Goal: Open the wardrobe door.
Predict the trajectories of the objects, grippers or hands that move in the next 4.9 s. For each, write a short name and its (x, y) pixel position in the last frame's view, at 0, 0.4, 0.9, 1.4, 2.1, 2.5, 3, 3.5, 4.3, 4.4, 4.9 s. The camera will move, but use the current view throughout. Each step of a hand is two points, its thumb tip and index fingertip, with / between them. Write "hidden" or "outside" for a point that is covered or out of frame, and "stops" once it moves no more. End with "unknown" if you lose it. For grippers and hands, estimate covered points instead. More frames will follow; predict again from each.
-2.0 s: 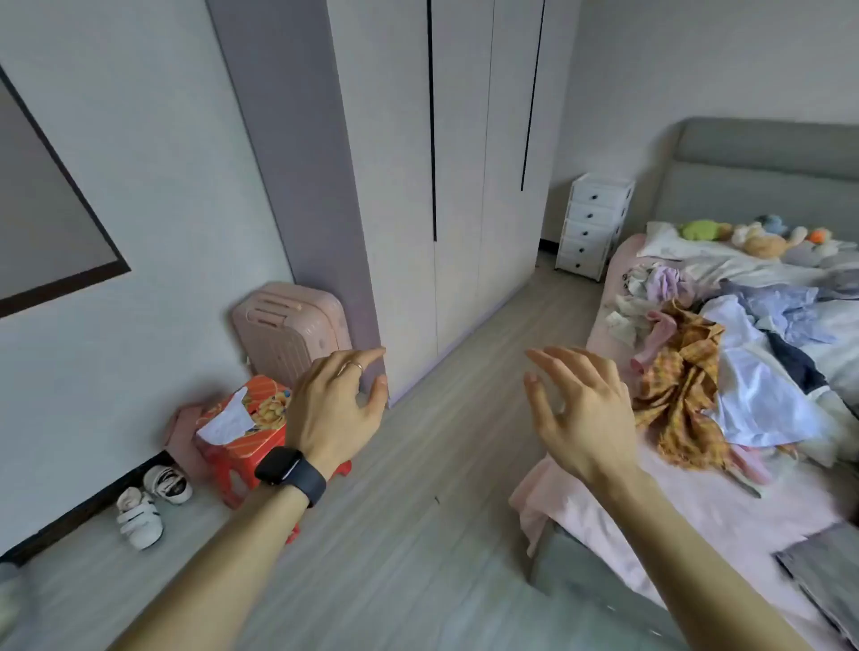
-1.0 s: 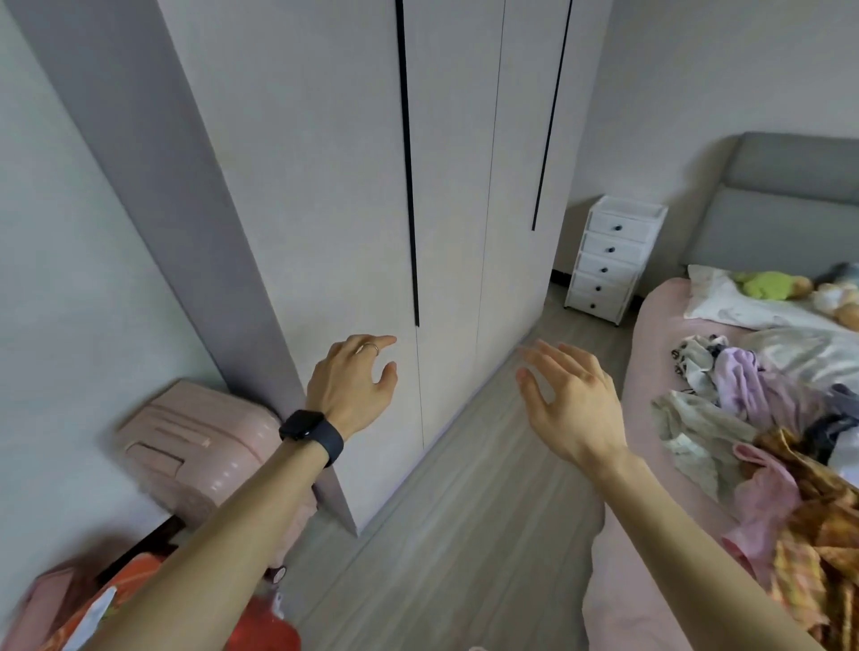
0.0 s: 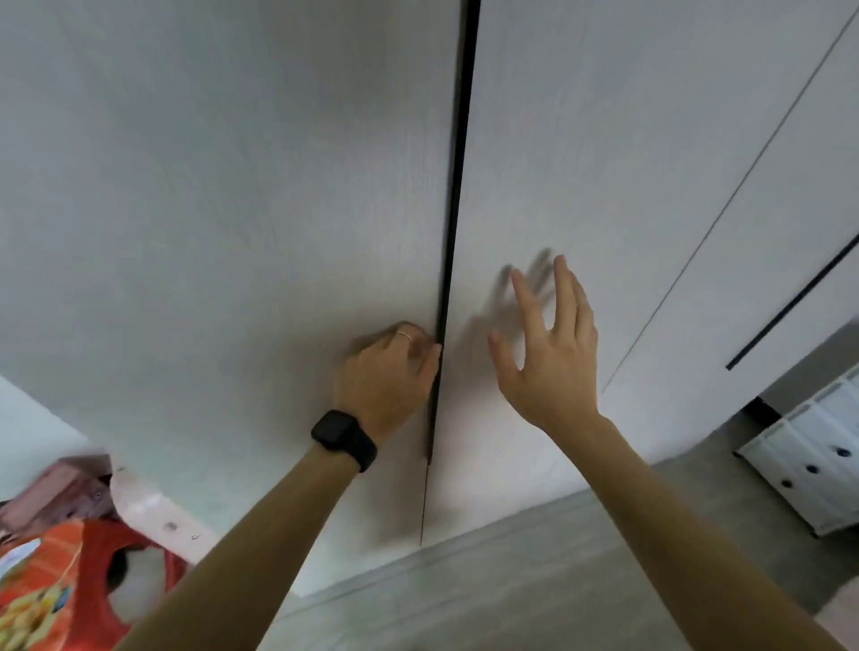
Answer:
grey wardrobe door with black handle: (268, 268) (212, 267) (160, 265) (207, 326) (71, 425) outside outside outside outside outside hidden
plain grey wardrobe door: (584, 228) (584, 228) (584, 228) (584, 228) (584, 228) (584, 228) (584, 228) (628, 75) (620, 163) (643, 182) (756, 270)
left hand: (435, 344)/(423, 340) (459, 323)/(431, 349) (451, 365)/(446, 387) (475, 478)/(450, 517) outside unknown
right hand: (499, 326)/(523, 273) (484, 283)/(513, 226) (481, 285)/(513, 227) (493, 392)/(452, 340) outside unknown

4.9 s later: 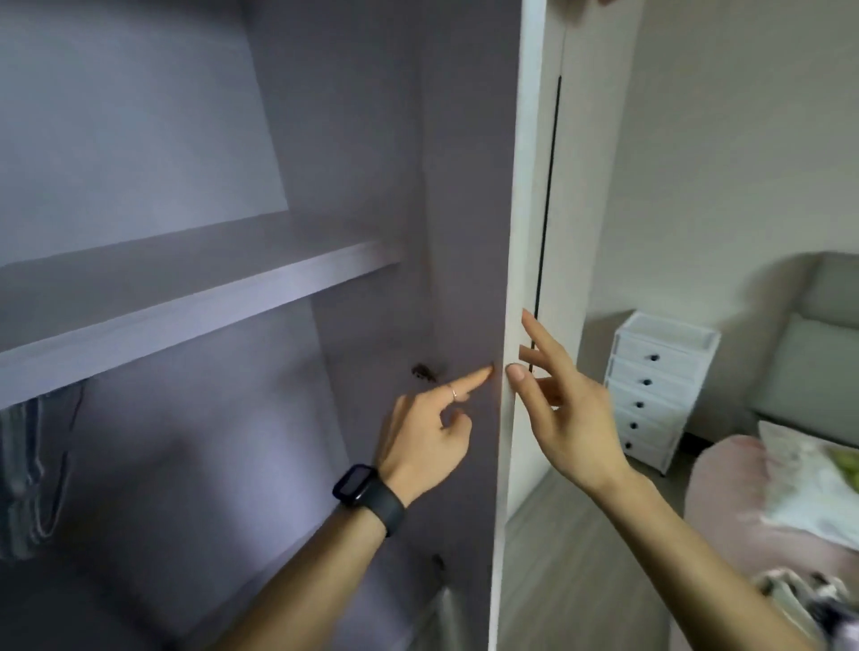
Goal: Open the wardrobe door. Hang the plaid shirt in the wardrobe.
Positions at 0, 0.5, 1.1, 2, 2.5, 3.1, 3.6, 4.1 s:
plain grey wardrobe door: (476, 309) (593, 233) (583, 269) (479, 393) stops
left hand: (459, 412)/(491, 359) (588, 352)/(603, 282) (611, 424)/(626, 391) outside outside outside unknown
right hand: (511, 376)/(526, 316) (629, 378)/(651, 315) (677, 446)/(676, 394) outside outside unknown

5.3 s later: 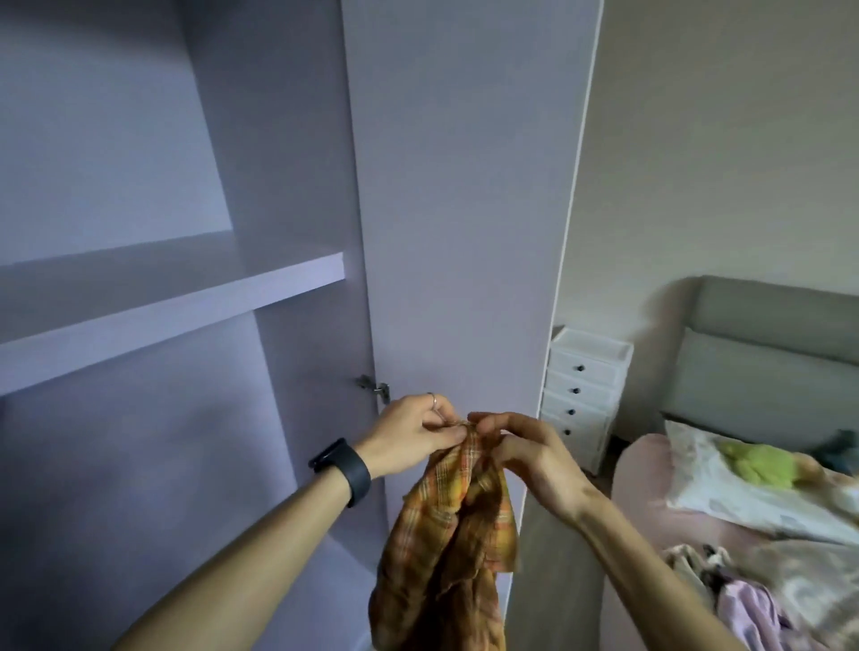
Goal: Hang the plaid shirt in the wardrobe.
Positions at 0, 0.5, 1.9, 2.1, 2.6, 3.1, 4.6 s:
orange plaid shirt: (450, 550) (377, 592) (265, 603) (252, 586) (290, 598) outside outside
left hand: (467, 430)/(460, 430) (284, 471)/(276, 452) (145, 525)/(145, 522) (182, 517)/(186, 515) (225, 551)/(214, 546) outside outside
right hand: (482, 458)/(477, 441) (430, 489)/(419, 482) (329, 474)/(330, 471) (269, 474)/(258, 477) (214, 536)/(208, 539) (142, 622)/(122, 623) (73, 423)/(79, 435)

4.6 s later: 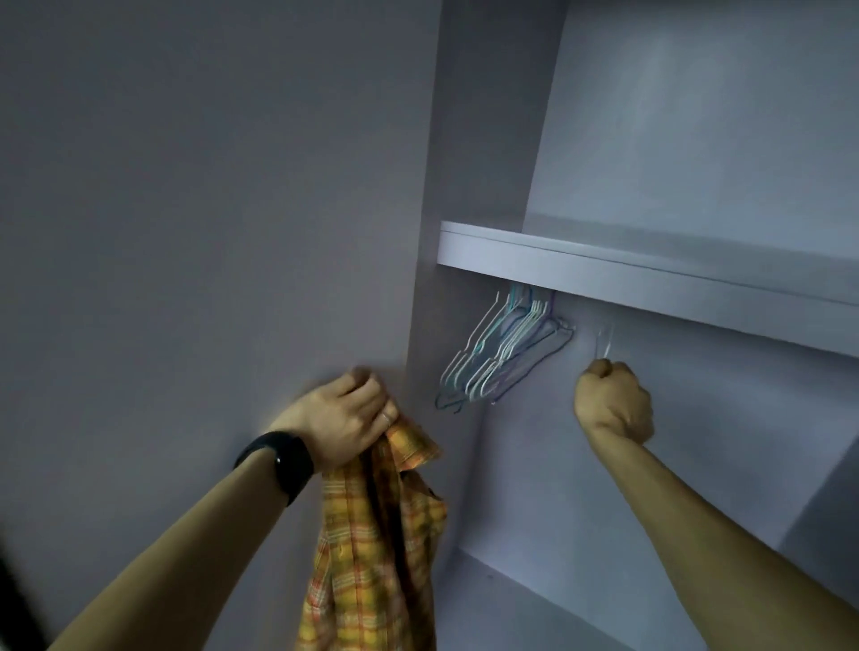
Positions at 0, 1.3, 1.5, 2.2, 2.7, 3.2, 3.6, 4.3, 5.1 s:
orange plaid shirt: (376, 544) outside outside outside outside outside outside outside outside
white wire hanger: (603, 352) outside outside outside outside outside outside outside outside
left hand: (360, 423)/(364, 413) outside outside outside outside outside outside (594, 650)/(588, 650) outside
right hand: (610, 364)/(603, 380) outside outside outside outside outside outside outside outside

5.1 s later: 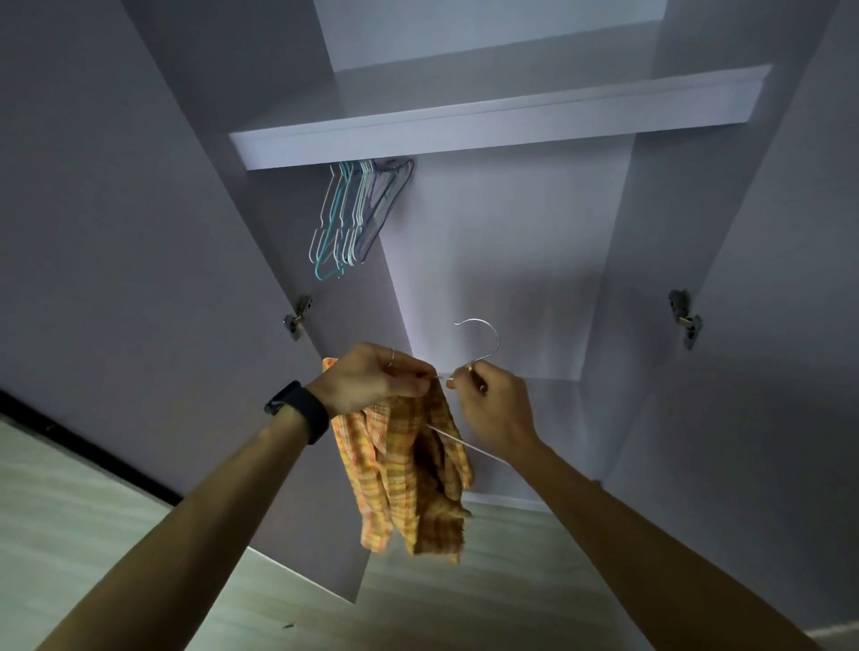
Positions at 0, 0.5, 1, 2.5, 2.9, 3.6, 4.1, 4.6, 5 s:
orange plaid shirt: (400, 456) (411, 462) (415, 438) (411, 406) (392, 403) (414, 394) (425, 407) (442, 427) (434, 428)
white wire hanger: (454, 400) (455, 371) (445, 292) (400, 298) (398, 296) (388, 304) (417, 301) (418, 326) (424, 322)
left hand: (427, 384)/(435, 372) (422, 352)/(434, 337) (415, 289)/(416, 272) (347, 277)/(356, 254) (341, 281)/(351, 271) (359, 303)/(363, 290) (389, 310)/(383, 284) (388, 319)/(402, 301) (412, 331)/(409, 302)
right hand: (458, 373)/(460, 397) (447, 333)/(453, 346) (447, 389)/(463, 385) (479, 235)/(484, 243) (486, 274)/(487, 275) (466, 296)/(472, 256) (483, 301)/(457, 281) (474, 329)/(452, 302) (462, 319)/(453, 299)

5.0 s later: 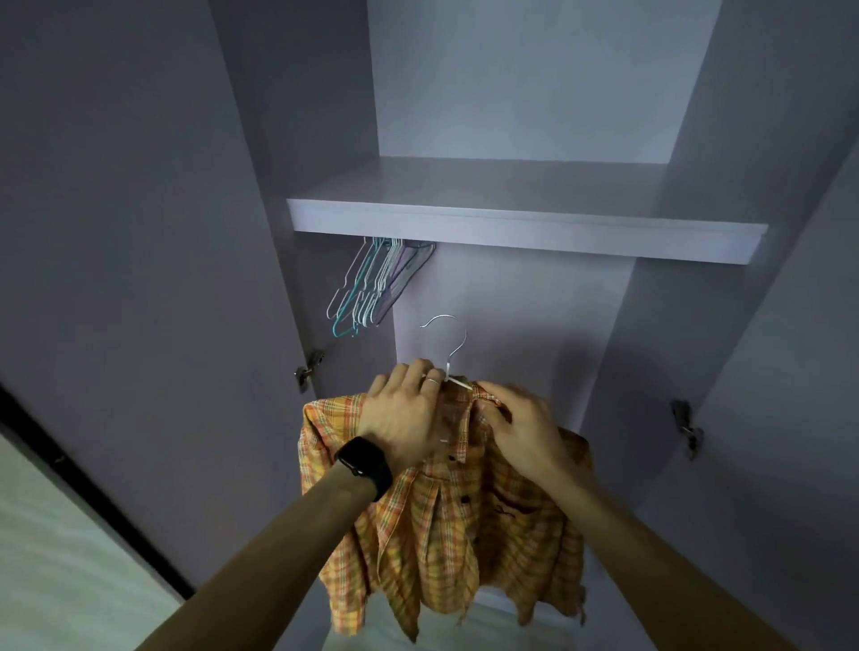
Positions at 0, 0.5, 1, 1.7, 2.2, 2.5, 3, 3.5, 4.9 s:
orange plaid shirt: (446, 510) (423, 508) (437, 511) (432, 490) (437, 501) (435, 503) (435, 498) (464, 503) (595, 353)
white wire hanger: (447, 399) (439, 401) (439, 401) (449, 393) (453, 396) (444, 386) (454, 399) (468, 406) (622, 276)
left hand: (436, 406)/(436, 378) (416, 391)/(421, 374) (437, 380)/(424, 379) (444, 374)/(431, 373) (451, 379)/(442, 378) (440, 366)/(429, 366) (457, 379)/(448, 378) (476, 380)/(470, 373) (538, 248)/(550, 217)
right hand: (485, 401)/(477, 381) (468, 409)/(468, 380) (490, 397)/(491, 386) (488, 393)/(488, 381) (476, 407)/(507, 402) (470, 403)/(475, 401) (503, 397)/(498, 382) (516, 415)/(522, 419) (641, 281)/(647, 283)

